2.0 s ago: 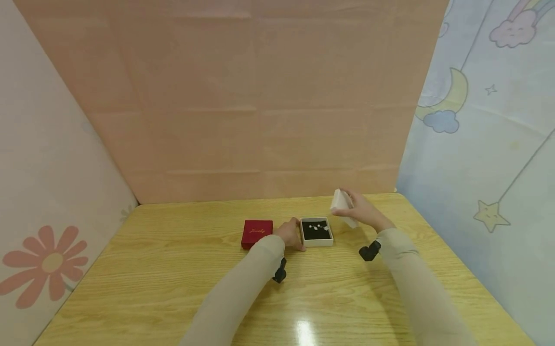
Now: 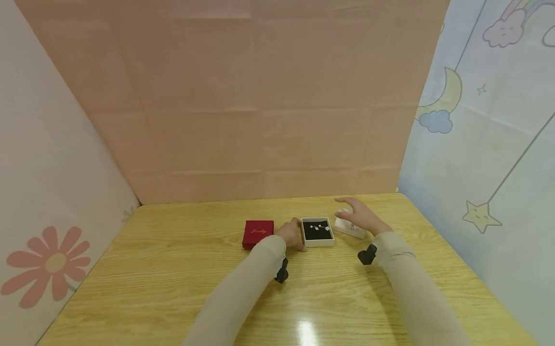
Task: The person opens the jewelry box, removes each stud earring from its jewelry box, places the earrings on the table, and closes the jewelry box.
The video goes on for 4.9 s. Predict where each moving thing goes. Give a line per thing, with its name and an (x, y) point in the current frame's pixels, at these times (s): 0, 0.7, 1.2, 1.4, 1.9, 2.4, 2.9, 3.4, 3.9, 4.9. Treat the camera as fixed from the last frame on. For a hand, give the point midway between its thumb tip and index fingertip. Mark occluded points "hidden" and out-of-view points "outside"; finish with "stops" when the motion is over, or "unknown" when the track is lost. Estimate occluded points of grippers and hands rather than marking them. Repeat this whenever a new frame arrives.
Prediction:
stud earring: (326, 229) (326, 229) (326, 229) (326, 229) (323, 225) (323, 223) (324, 215) (325, 211) (334, 225) (335, 241)
right hand: (340, 208) (323, 220) (323, 224) (323, 225) (323, 228) (324, 226) (326, 216) (328, 213) (339, 225) (341, 244)

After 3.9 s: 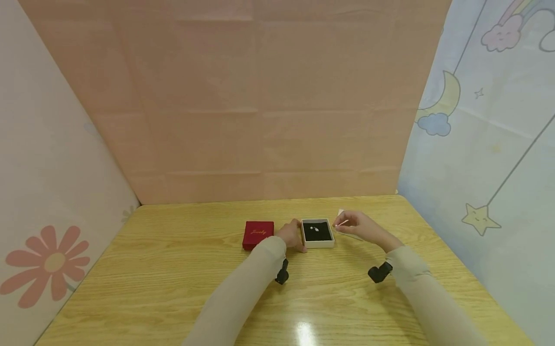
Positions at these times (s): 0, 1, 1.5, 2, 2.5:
stud earring: (336, 229) (337, 245) stops
right hand: (341, 229) (343, 248) (343, 250) (343, 250) (342, 235)

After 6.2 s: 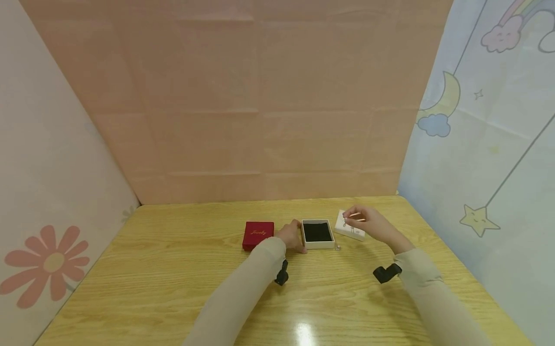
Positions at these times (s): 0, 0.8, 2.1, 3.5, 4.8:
stud earring: (344, 222) (340, 243) stops
right hand: (351, 221) (347, 243) (344, 247) (345, 249) (345, 223)

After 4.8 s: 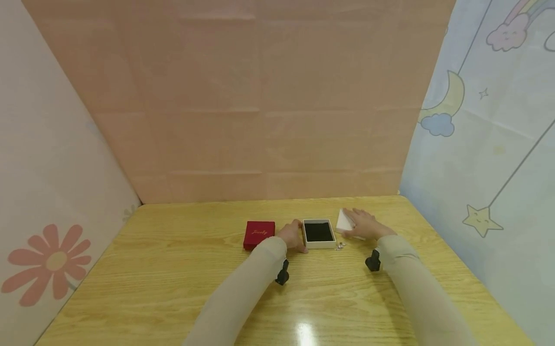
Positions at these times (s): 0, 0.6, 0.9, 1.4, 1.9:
white jewelry box lid: (351, 222) (351, 224) (349, 218) (333, 213) (318, 225)
right hand: (348, 223) (347, 225) (346, 219) (330, 215) (314, 228)

